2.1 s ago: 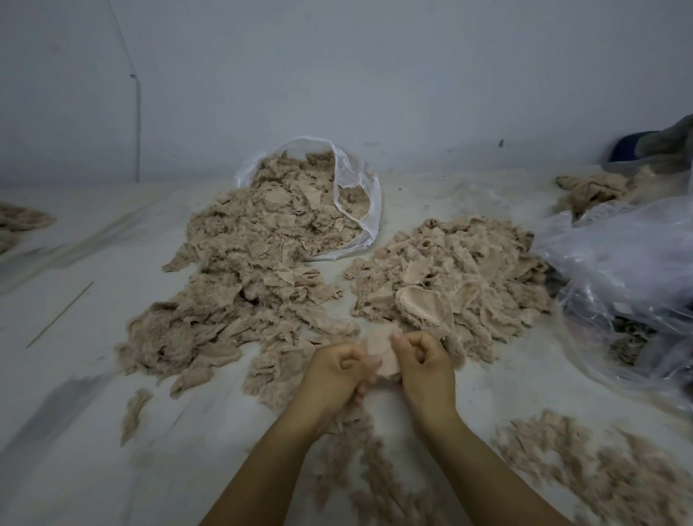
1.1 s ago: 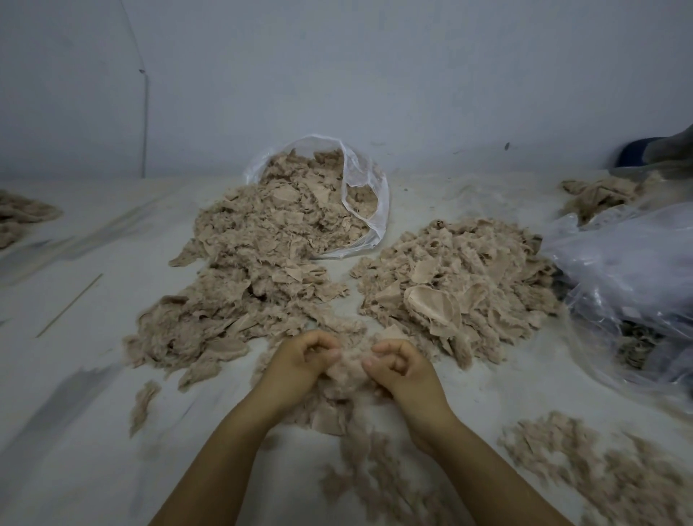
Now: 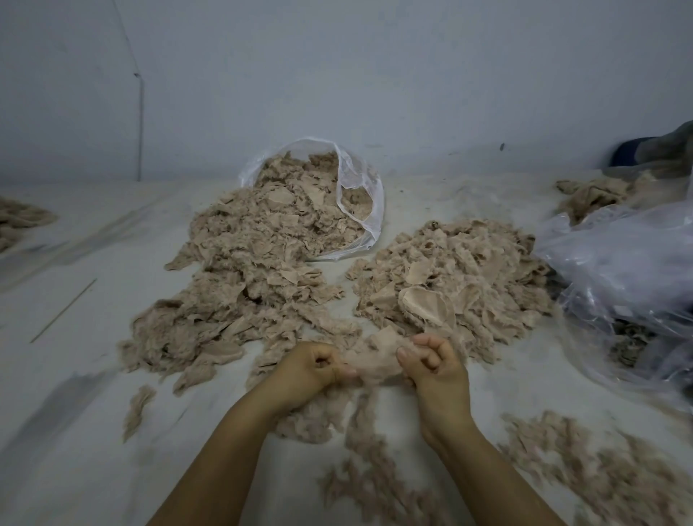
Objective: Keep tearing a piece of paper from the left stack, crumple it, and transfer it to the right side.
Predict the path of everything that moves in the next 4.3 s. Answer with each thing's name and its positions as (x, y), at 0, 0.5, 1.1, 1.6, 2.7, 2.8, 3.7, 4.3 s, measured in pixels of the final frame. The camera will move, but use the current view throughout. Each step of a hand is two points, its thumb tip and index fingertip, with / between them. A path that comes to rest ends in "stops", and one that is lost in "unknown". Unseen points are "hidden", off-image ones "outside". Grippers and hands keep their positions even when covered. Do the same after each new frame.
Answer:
oval beige paper scrap: (376, 363) (377, 388) (393, 360) (409, 306) stops
thin beige paper scrap: hidden hidden hidden (344, 368) (365, 389) (375, 385) (376, 369) hidden
left hand: (358, 368)/(346, 379) (381, 363)/(379, 373) (377, 348)/(378, 349) (331, 333)/(345, 330) (375, 381)/(369, 352) (379, 380)/(383, 370) (348, 359)/(357, 361) (310, 396)/(299, 402)
right hand: (398, 351)/(409, 342) (400, 379)/(386, 369) (395, 367)/(405, 368) (379, 345)/(379, 346) (373, 393)/(378, 387) (378, 391)/(384, 376) (391, 366)/(403, 383) (381, 423)/(372, 400)

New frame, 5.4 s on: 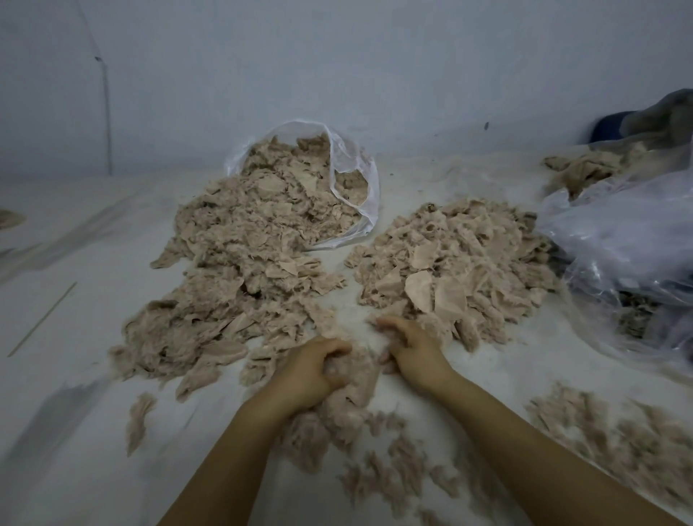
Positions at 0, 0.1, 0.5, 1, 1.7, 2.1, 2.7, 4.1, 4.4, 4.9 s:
ragged beige paper piece: (352, 382) (354, 378) (340, 366) (357, 341) (360, 356) (362, 351) hidden hidden hidden hidden
left hand: (349, 374)/(353, 346) (342, 360)/(342, 340) (337, 329)/(320, 315) (344, 337)/(355, 338) (358, 315)/(362, 336) (344, 339)/(343, 350) (356, 357)/(356, 322) (339, 340)/(346, 348) (346, 315)/(354, 318) (372, 338)/(369, 348)
right hand: (392, 341)/(374, 323) (377, 332)/(367, 321) (350, 338)/(351, 343) (354, 345)/(355, 345) (367, 346)/(368, 355) (380, 327)/(376, 333) (369, 361)/(357, 357) (384, 281)/(388, 282) (357, 332)/(360, 345) (365, 331)/(365, 340)

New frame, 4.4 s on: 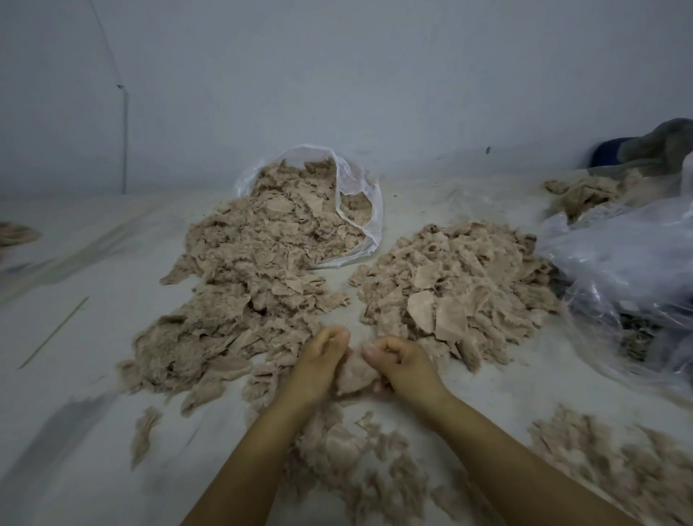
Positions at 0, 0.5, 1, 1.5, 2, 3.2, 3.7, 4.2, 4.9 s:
crumpled beige paper scrap: (355, 371) (367, 377) (371, 364) (347, 370) (395, 332) hidden hidden hidden hidden
beige paper scrap: hidden hidden hidden hidden hidden (334, 383) (362, 381) (388, 323) (388, 323)
smooth beige paper scrap: hidden hidden hidden hidden hidden hidden hidden (337, 419) (352, 410)
left hand: (349, 333)/(357, 336) (375, 356)/(371, 366) (370, 362)/(371, 353) (345, 341)/(347, 349) (336, 349)/(338, 341) (345, 345)/(353, 354) (356, 344)/(357, 369) (331, 417)/(344, 408) (360, 366)/(370, 383)
right hand: (360, 350)/(363, 363) (368, 349)/(367, 358) (381, 356)/(386, 370) (367, 401)/(372, 416) (404, 326)/(400, 327) (374, 368)/(388, 405) (372, 356)/(380, 366) (342, 426)/(345, 419) (352, 392)/(350, 390)

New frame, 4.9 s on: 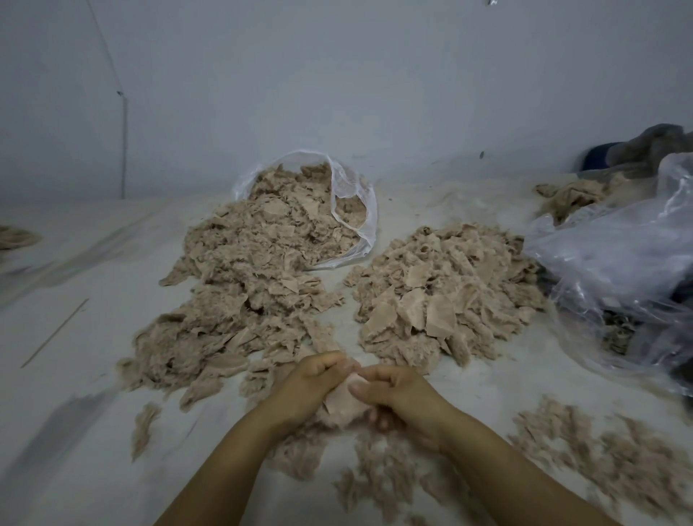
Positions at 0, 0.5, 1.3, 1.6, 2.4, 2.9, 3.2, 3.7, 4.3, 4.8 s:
smooth beige paper scrap: (344, 401) (360, 378) (384, 323) (384, 323) (384, 323) (384, 323) (384, 323) (384, 323) hidden hidden
small beige paper scrap: hidden hidden (343, 382) (355, 380) (357, 381) (363, 371) (365, 375) hidden hidden hidden
wrinkled beige paper piece: hidden hidden hidden hidden hidden hidden hidden (309, 420) (350, 392) (357, 374)
left hand: (352, 360)/(361, 375) (351, 361)/(338, 387) (335, 340)/(345, 338) (355, 373)/(359, 374) (371, 354)/(372, 360) (371, 351)/(376, 360) (366, 347)/(362, 370) (330, 396)/(334, 388) (329, 379)/(333, 378) (325, 348)/(328, 366)
right hand: (345, 384)/(343, 384) (371, 361)/(393, 366) (338, 371)/(346, 375) (358, 360)/(364, 372) (372, 358)/(363, 360) (362, 356)/(368, 364) (372, 354)/(375, 363) (378, 348)/(376, 346) (368, 364)/(376, 375) (384, 348)/(381, 362)

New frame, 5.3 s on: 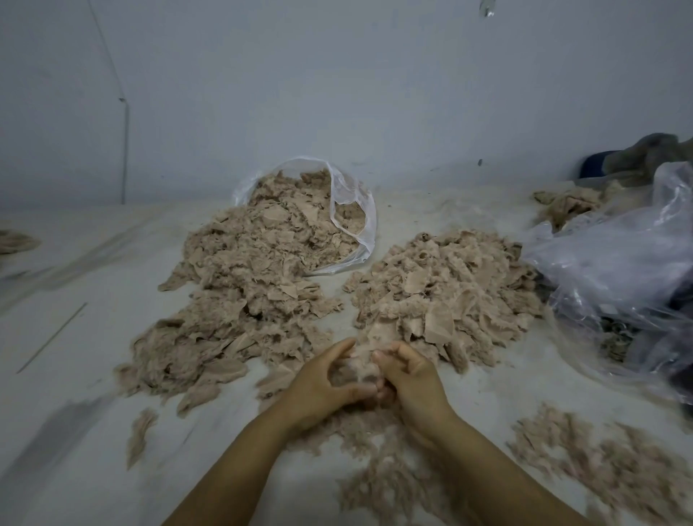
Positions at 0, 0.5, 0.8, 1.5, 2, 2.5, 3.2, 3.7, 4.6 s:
wrinkled beige paper piece: (363, 367) (360, 390) (325, 354) (364, 366) (388, 329) hidden hidden hidden hidden
flat beige paper scrap: hidden hidden hidden hidden hidden (339, 358) (420, 351) stops
beige paper strip: hidden hidden hidden hidden hidden hidden (363, 395) (376, 389) (374, 383)
left hand: (377, 382)/(360, 338) (360, 354)/(356, 371) (325, 327)/(322, 363) (350, 346)/(358, 354) (369, 355)/(366, 351) (346, 343)/(332, 332) (346, 376)/(354, 383) (381, 391)/(382, 390) (356, 357)/(364, 373)
right hand: (372, 354)/(369, 357) (354, 383)/(363, 387) (392, 355)/(392, 362) (374, 360)/(378, 363) (394, 329)/(393, 332) (404, 360)/(405, 370) (385, 373)/(385, 383) (380, 367)/(379, 377) (380, 377)/(380, 385)

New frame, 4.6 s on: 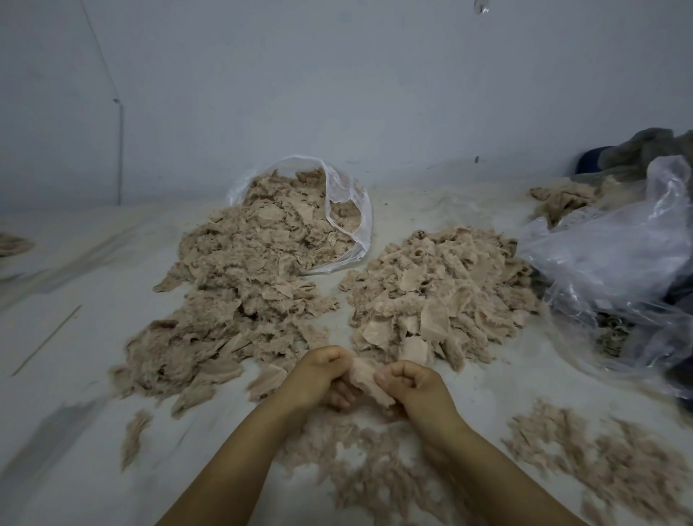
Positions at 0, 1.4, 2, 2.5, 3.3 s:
crumpled beige paper piece: hidden (324, 416) (344, 402) (365, 387) (367, 382)
left hand: (351, 356)/(359, 371) (330, 379)/(335, 391) (334, 388)/(339, 394) (302, 369)/(306, 383) (352, 367)/(343, 388)
right hand: (375, 375)/(375, 383) (343, 431)/(350, 432) (353, 374)/(358, 397) (379, 366)/(379, 383) (393, 361)/(391, 366)

